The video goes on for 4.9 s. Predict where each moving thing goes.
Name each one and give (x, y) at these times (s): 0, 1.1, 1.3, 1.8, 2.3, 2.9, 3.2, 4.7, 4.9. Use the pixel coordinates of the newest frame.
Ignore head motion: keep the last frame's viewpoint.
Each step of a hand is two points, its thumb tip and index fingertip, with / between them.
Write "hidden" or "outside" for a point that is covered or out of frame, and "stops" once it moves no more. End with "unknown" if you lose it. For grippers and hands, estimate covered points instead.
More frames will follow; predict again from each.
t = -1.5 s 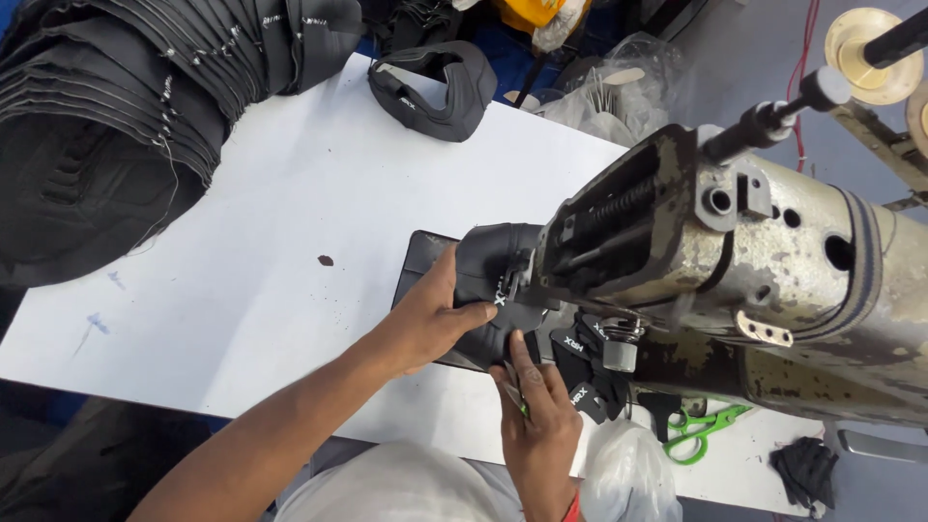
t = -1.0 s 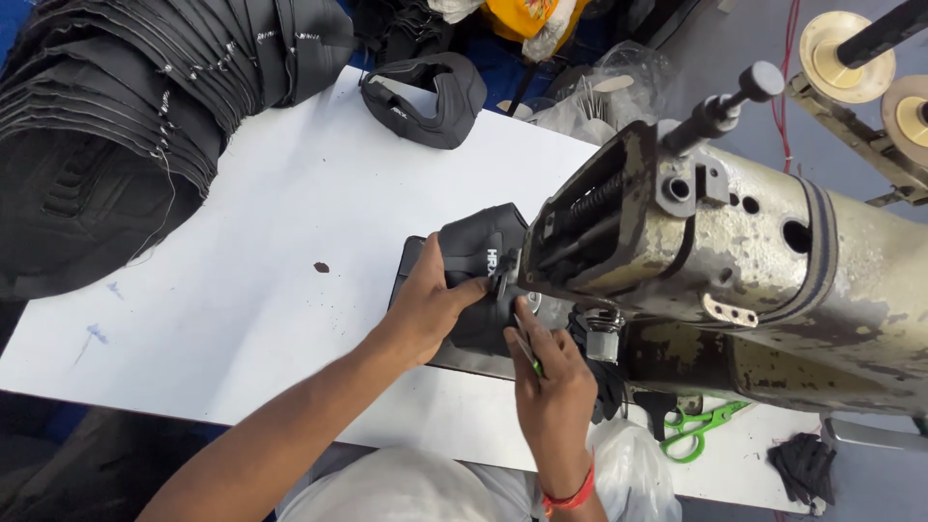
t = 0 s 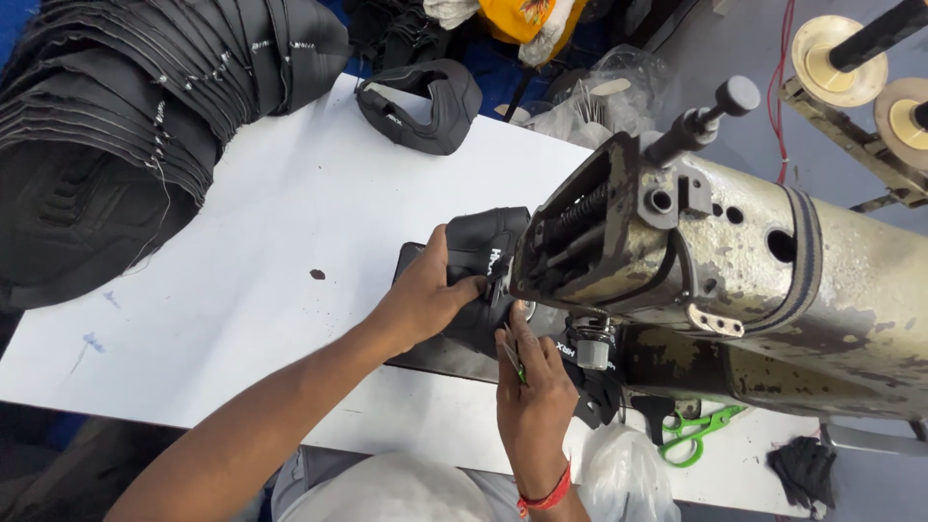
black shoe upper with HRX logo: (483, 273) (466, 315) (465, 317) (471, 323) (477, 309) (483, 295) (485, 282) (482, 251) (482, 251)
black shoe upper with pull strap: (81, 218) (81, 218) (81, 218) (81, 218) (81, 218) (81, 218) (81, 218) (64, 231) (62, 238)
green-handled thread snips: (515, 362) (508, 378) (512, 375) hidden hidden hidden hidden hidden (605, 346)
left hand: (487, 283)/(458, 229) (478, 284)/(484, 247) (465, 300)/(466, 259) (471, 328)/(485, 275) (478, 323)/(480, 270) (483, 292)/(500, 245) (499, 274)/(530, 252) (35, 266)/outside (19, 276)/outside
right hand: (502, 338)/(520, 301) (528, 365)/(509, 322) (532, 361)/(515, 319) (529, 356)/(511, 326) (531, 334)/(521, 308) (538, 322)/(529, 301) (537, 328)/(529, 309) (591, 336)/(589, 323) (577, 341)/(578, 321)

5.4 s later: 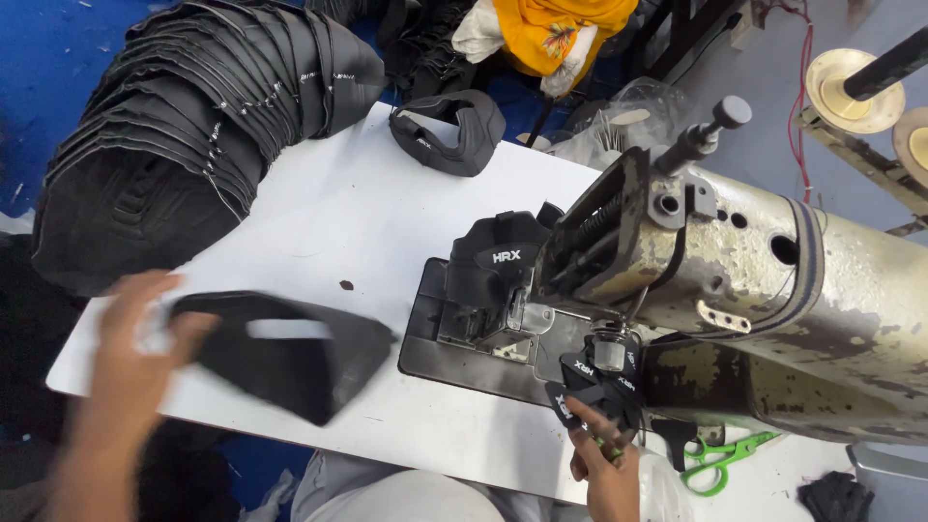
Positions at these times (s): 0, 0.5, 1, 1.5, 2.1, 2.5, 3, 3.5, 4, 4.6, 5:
black shoe upper with pull strap: (290, 348) (384, 359) (521, 441) (540, 439) (531, 442) (533, 444) (530, 442) (530, 449) (525, 450) (499, 446) (497, 390)
black HRX logo patch: (577, 407) (578, 431) (612, 481) (609, 467) (527, 463) (531, 467) (528, 458) (531, 457) (527, 458) (504, 452) (499, 394)
green-handled thread snips: (609, 447) (598, 458) hidden hidden (589, 476) (593, 475) (635, 484) (600, 446) (594, 446) (590, 443) (572, 383)
left hand: (211, 325)/(175, 282) (406, 422)/(403, 405) (487, 424)/(486, 405) (535, 437)/(529, 399) (527, 439)/(522, 422) (533, 444)/(517, 432) (530, 433)/(511, 417) (534, 432)/(513, 421) (530, 434)/(509, 424) (502, 425)/(491, 416) (493, 366)/(488, 361)
right hand: (578, 436)/(571, 410) (565, 441)/(566, 442) (608, 490)/(602, 477) (618, 476)/(630, 466) (530, 463)/(578, 426) (533, 466)/(577, 432) (574, 459)/(584, 444) (536, 451)/(570, 423) (531, 453)/(569, 432) (527, 463)/(565, 425) (519, 398)/(553, 360)

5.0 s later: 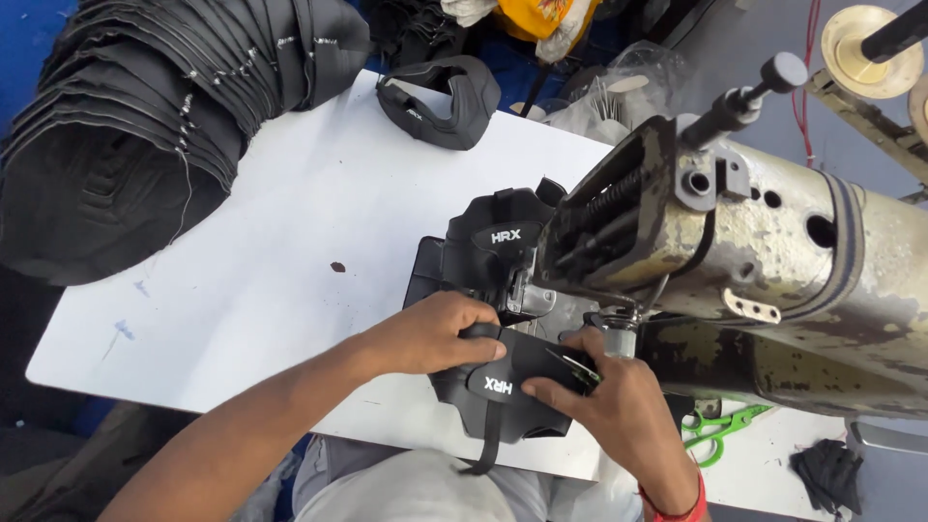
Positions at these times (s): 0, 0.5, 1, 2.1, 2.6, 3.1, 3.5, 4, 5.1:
black shoe upper with pull strap: (505, 380) (496, 343) (501, 339) (494, 325) (503, 321) (509, 318) (504, 311) (504, 295) (509, 294)
black HRX logo patch: (505, 381) (507, 342) (508, 337) (504, 301) (503, 296) (507, 280) (503, 271) stops
green-handled thread snips: (581, 371) hidden hidden (566, 332) (569, 327) (576, 339) (581, 326) hidden hidden
left hand: (500, 353)/(493, 347) (501, 316)/(498, 317) (504, 313)/(505, 307) (482, 234)/(472, 206) (506, 317)/(490, 258) (507, 302)/(512, 236) (503, 296)/(503, 235) (500, 304)/(470, 252) (498, 297)/(473, 248)
right hand: (526, 386)/(561, 346) (535, 346)/(548, 306) (546, 351)/(550, 318) (568, 354)/(527, 312) (584, 354)/(534, 315) (543, 318)/(560, 317) (559, 325)/(554, 302) (574, 284)/(562, 263) (577, 290)/(572, 263)

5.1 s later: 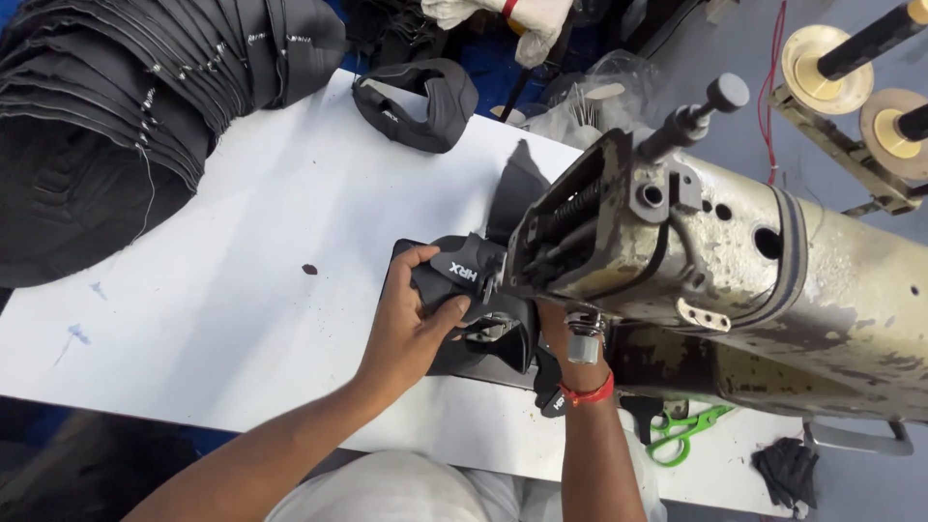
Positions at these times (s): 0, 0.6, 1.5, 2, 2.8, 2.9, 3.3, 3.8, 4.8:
black shoe upper with HRX logo: (516, 196) (516, 196) (418, 234) (387, 237) (442, 103) (463, 78) hidden hidden hidden
black shoe upper with pull strap: (471, 297) (453, 342) (476, 326) (450, 313) (473, 328) stops
black shoe upper with HRX logo: (418, 106) (418, 106) (418, 106) (418, 106) (437, 125) hidden hidden hidden hidden
black HRX logo patch: (464, 273) (454, 306) (461, 320) (461, 320) (461, 320) (461, 320) (470, 325) (474, 319) (474, 318)
green-handled thread snips: hidden hidden (560, 409) (545, 416) (522, 427) (543, 427) (536, 387) (527, 337) (544, 341)
left hand: (461, 301)/(438, 253) (445, 289)/(432, 277) (422, 264)/(403, 238) (387, 286)/(364, 279) (384, 111)/(407, 54) (427, 137)/(418, 86) (452, 367)/(471, 282) (459, 325)/(462, 294) (462, 326)/(465, 288)
right hand: (544, 295)/(540, 269) (564, 299)/(578, 282) (539, 403)/(557, 391) (421, 302)/(461, 309) (484, 424)/(515, 405) (517, 412)/(532, 396) (540, 352)/(532, 330) (489, 345)/(493, 340) (503, 334)/(516, 324)

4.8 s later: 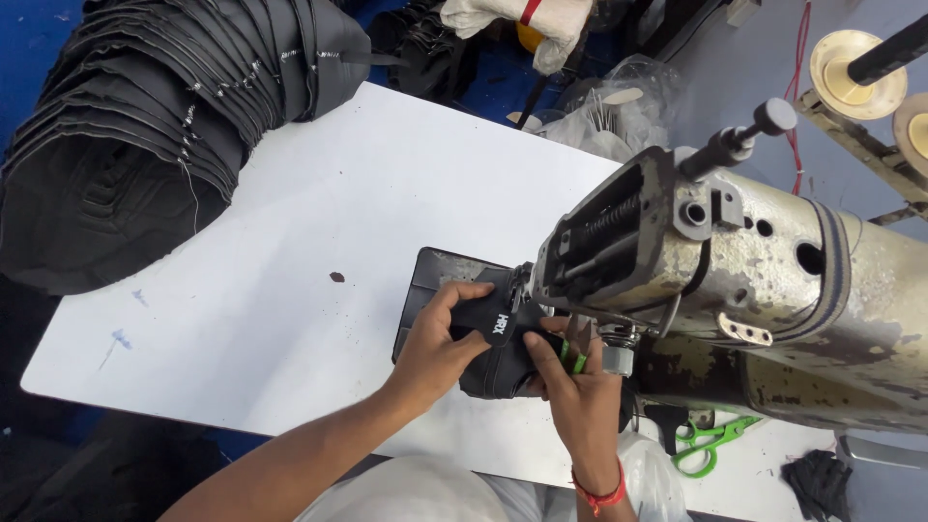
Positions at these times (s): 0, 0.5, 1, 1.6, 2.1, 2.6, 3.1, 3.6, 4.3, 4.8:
black shoe upper with pull strap: (500, 336) (499, 336) (501, 337) (500, 336) (500, 334) (502, 335) (498, 337) (494, 323) (497, 314) (497, 304)
black HRX logo patch: (502, 323) (500, 321) (501, 322) (500, 322) (501, 321) (502, 322) (502, 326) (498, 317) (503, 308) (503, 300)
green-handled thread snips: (574, 348) (575, 345) (581, 359) (581, 349) (582, 345) (582, 347) (574, 339) (564, 340) (570, 328) (573, 321)
left hand: (489, 332)/(492, 293) (491, 334)/(493, 293) (503, 329)/(489, 293) (501, 328)/(491, 293) (505, 328)/(490, 291) (508, 328)/(490, 293) (466, 308)/(496, 314) (497, 319)/(499, 310) (500, 305)/(503, 292) (501, 298)/(503, 280)
right hand: (532, 341)/(545, 330) (536, 337)/(540, 330) (534, 353)/(553, 326) (544, 335)/(544, 327) (546, 335)/(546, 327) (545, 339)/(548, 321) (533, 333)/(551, 308) (524, 330)/(542, 311) (532, 314)/(545, 317) (543, 318)/(540, 290)

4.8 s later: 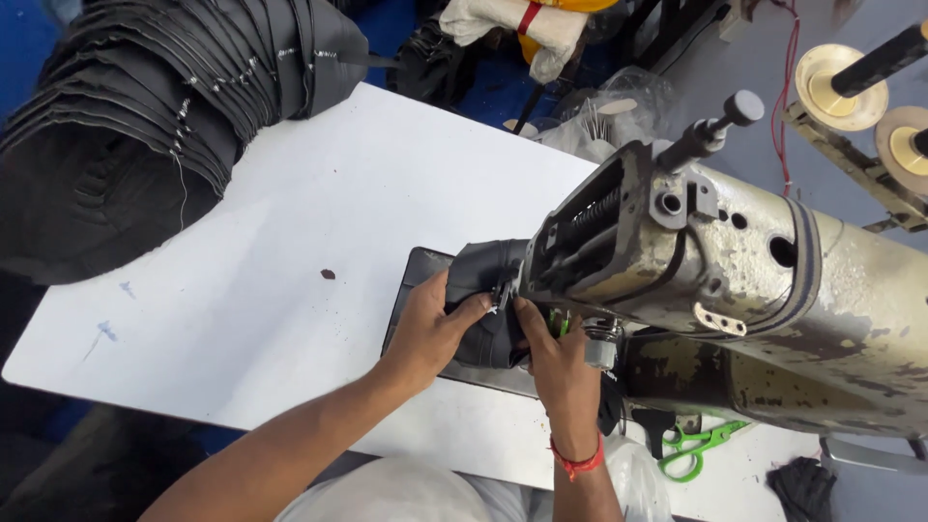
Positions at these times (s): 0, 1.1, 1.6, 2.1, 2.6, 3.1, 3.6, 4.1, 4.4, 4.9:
black shoe upper with pull strap: (487, 304) (491, 297) (492, 277) (484, 280) (483, 285) (472, 315) (477, 317) (478, 313) (488, 302) (488, 287)
black HRX logo patch: (493, 300) (498, 297) (501, 270) (493, 267) (483, 276) (480, 303) (490, 308) (488, 305) (491, 302) hidden
green-handled thread snips: (561, 322) (517, 392) (535, 359) (542, 361) (551, 376) (509, 382) (523, 367) hidden hidden hidden
left hand: (491, 297)/(493, 280) (491, 324)/(474, 253) (492, 300)/(490, 248) (493, 300)/(474, 259) (457, 287)/(441, 322) (497, 270)/(505, 228) (480, 328)/(482, 278) (483, 317)/(496, 270) (495, 303)/(501, 261) (511, 270)/(531, 248)
right hand: (532, 318)/(529, 291) (488, 365)/(515, 331) (508, 333)/(528, 300) (519, 335)/(530, 300) (524, 351)/(541, 318) (530, 362)/(512, 322) (542, 353)/(525, 312) (540, 345)/(526, 308) (545, 327)/(536, 300) (546, 327)/(539, 309)

